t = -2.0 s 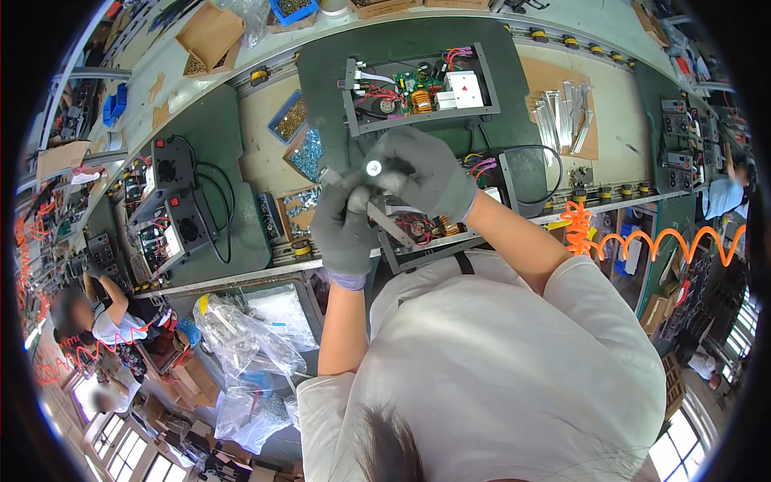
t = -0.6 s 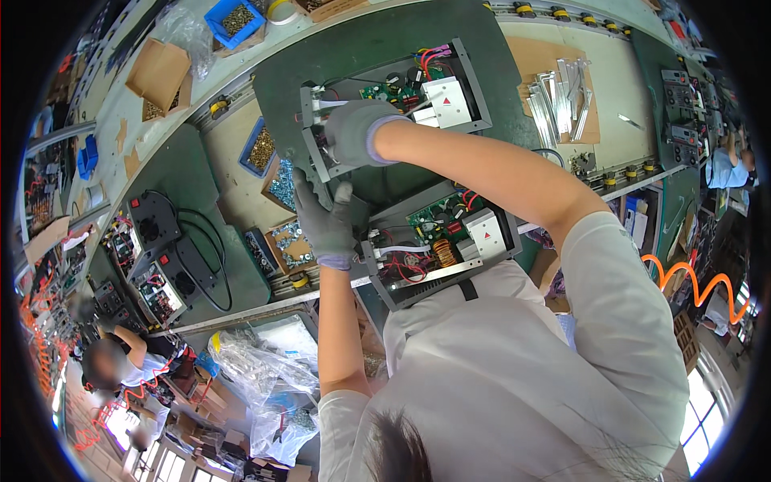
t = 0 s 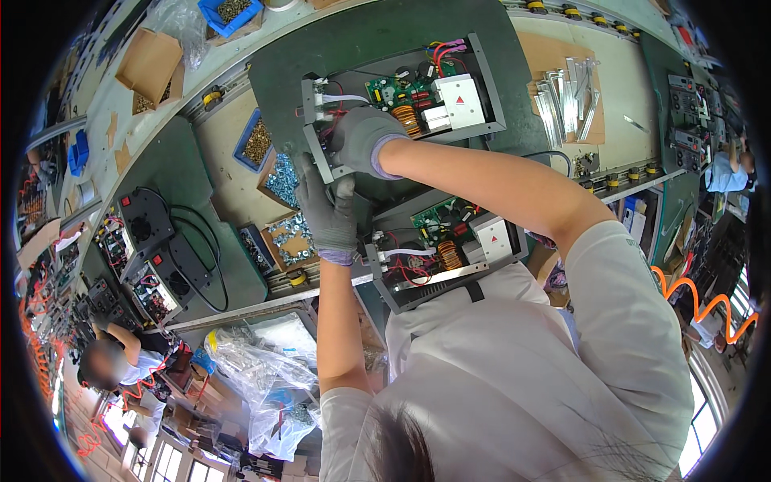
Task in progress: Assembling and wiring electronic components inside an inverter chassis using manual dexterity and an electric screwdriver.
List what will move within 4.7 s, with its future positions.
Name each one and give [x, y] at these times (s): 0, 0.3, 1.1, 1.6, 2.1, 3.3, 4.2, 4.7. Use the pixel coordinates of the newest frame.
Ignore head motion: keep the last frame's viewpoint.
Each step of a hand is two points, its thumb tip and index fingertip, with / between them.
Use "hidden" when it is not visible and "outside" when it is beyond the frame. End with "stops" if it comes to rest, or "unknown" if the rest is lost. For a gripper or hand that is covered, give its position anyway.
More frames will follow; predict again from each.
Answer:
red and silver power screwdriver with orange coiled hose: hidden hidden hidden hidden hidden hidden [547, 235] [633, 281]
handful of small silver screws: hidden hidden hidden hidden hidden [276, 172] [318, 246] [425, 284]
left hand: [354, 180]/[304, 156] [356, 174]/[303, 155] [363, 178]/[306, 154] [360, 179]/[304, 155] [361, 179]/[304, 153] [279, 171]/[276, 165] [302, 245]/[313, 226] [408, 270]/[420, 253]
right hand: [344, 154]/[348, 145] [340, 154]/[343, 146] [345, 158]/[344, 147] [347, 152]/[344, 144] [341, 147]/[342, 142] [359, 145]/[355, 130] [529, 225]/[539, 220] [651, 286]/[653, 255]

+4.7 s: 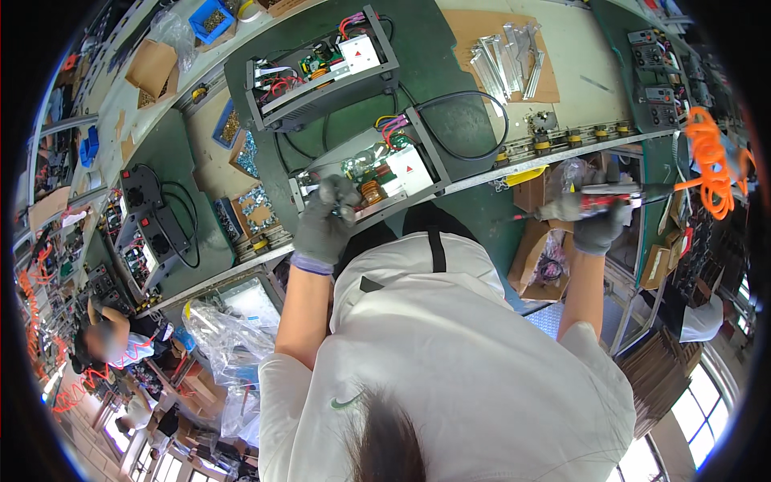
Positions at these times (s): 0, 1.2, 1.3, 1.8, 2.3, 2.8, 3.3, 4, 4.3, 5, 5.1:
red and silver power screwdriver with orange coiled hose: [590, 204] [522, 177] [524, 178] [531, 175] [543, 162] [534, 163] [488, 176] [443, 196] [431, 207] [416, 213] [409, 214]
handful of small silver screws: [339, 207] [377, 220] [379, 218] [369, 223] hidden hidden hidden hidden hidden hidden hidden
left hand: [316, 187]/[335, 180] [368, 184]/[385, 188] [368, 182]/[384, 185] [358, 195]/[378, 190] [392, 214]/[365, 211] [383, 203]/[374, 207] [383, 198]/[372, 202] [387, 191]/[369, 202] [389, 193]/[371, 200] [384, 191]/[374, 193] [367, 187]/[367, 187]
right hand: [615, 206]/[607, 170] [551, 177]/[542, 132] [554, 185]/[547, 134] [563, 174]/[554, 134] [582, 152]/[578, 126] [558, 147]/[557, 122] [494, 166]/[490, 134] [416, 207]/[418, 179] [405, 216]/[408, 196] [396, 222]/[396, 206] [389, 226]/[387, 206]

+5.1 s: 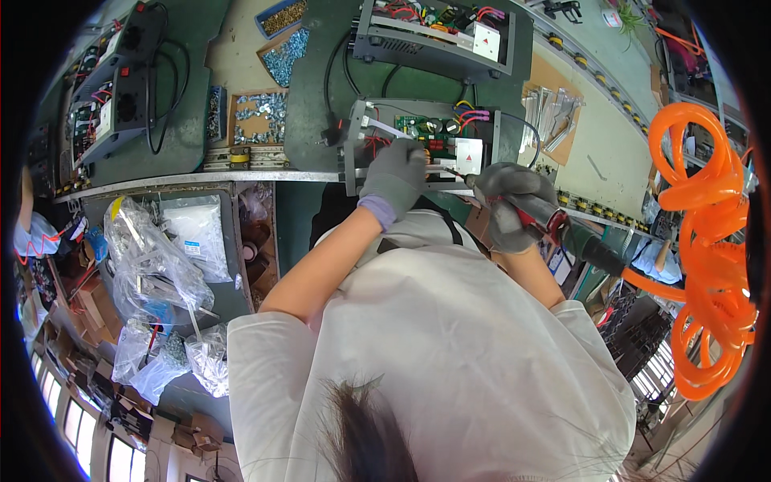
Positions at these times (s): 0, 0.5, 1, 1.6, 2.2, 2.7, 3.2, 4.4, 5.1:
red and silver power screwdriver with orange coiled hose: [523, 204] [545, 210] [566, 216] [568, 207] [550, 208] [526, 215] [530, 206] [596, 97] [576, 41]
handful of small silver screws: hidden [401, 172] [399, 183] [407, 189] [411, 184] [408, 182] [414, 168] [432, 104] hidden
left hand: [419, 152]/[411, 151] [399, 150]/[412, 148] [405, 147]/[418, 160] [420, 142]/[432, 167] [418, 164]/[427, 164] [411, 155]/[426, 155] [418, 139]/[431, 145] [432, 73]/[440, 85] [437, 43]/[425, 38]
right hand: [490, 203]/[505, 186] [513, 202]/[536, 179] [565, 225]/[592, 189] [574, 204]/[589, 176] [532, 197]/[545, 182] [519, 203]/[528, 199] [491, 194]/[505, 188] [609, 102]/[611, 69] [561, 33]/[570, 18]

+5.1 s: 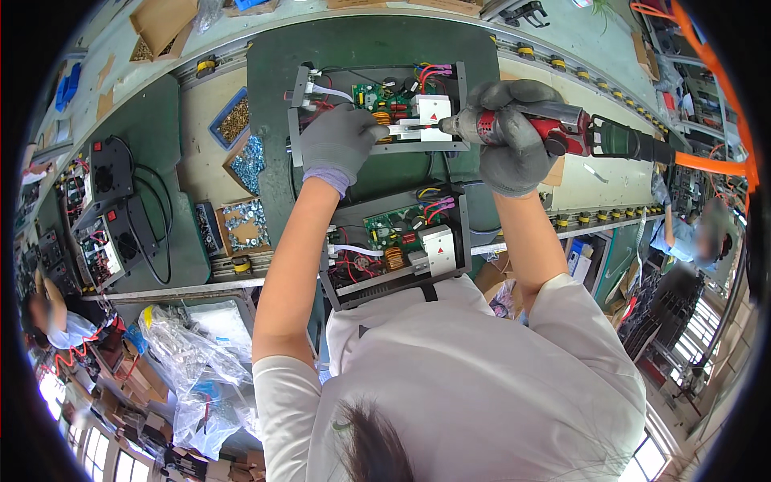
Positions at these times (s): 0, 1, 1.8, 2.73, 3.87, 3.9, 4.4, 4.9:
red and silver power screwdriver with orange coiled hose: [528, 128] [487, 105] [523, 186] [541, 136] [512, 112] [512, 110] [484, 118] [548, 173]
handful of small silver screws: hidden hidden [357, 202] [347, 201] [238, 181] [239, 177] hidden hidden
left hand: [382, 131]/[370, 126] [366, 154]/[375, 139] [335, 170]/[360, 162] [325, 172]/[357, 167] [241, 174]/[236, 166] [239, 172]/[235, 165] [250, 154]/[245, 143] [246, 170]/[234, 164]
right hand: [507, 120]/[517, 92] [439, 105]/[445, 76] [533, 191]/[539, 129] [519, 113]/[532, 85] [470, 112]/[487, 88] [468, 111]/[486, 86] [441, 116]/[456, 98] [522, 168]/[545, 122]

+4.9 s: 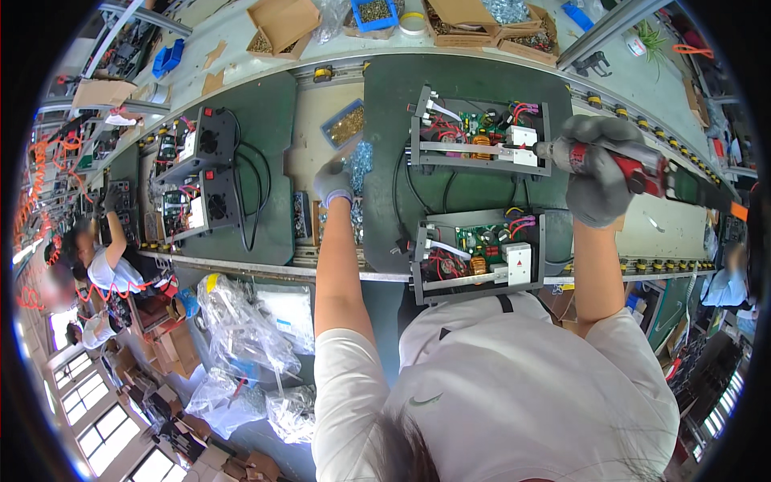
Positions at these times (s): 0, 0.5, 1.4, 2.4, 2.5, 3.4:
red and silver power screwdriver with orange coiled hose: [606, 163] [518, 234] [525, 273] [512, 276] [512, 275] [547, 165]
left hand: [349, 171]/[338, 164] [503, 275]/[483, 241] [451, 312]/[398, 252] [453, 305]/[405, 253] [454, 303]/[403, 251] [426, 206]/[382, 181]
right hand: [589, 161]/[601, 127] [511, 256]/[502, 243] [521, 288]/[516, 265] [511, 287]/[505, 266] [511, 287]/[504, 265] [549, 173]/[536, 152]

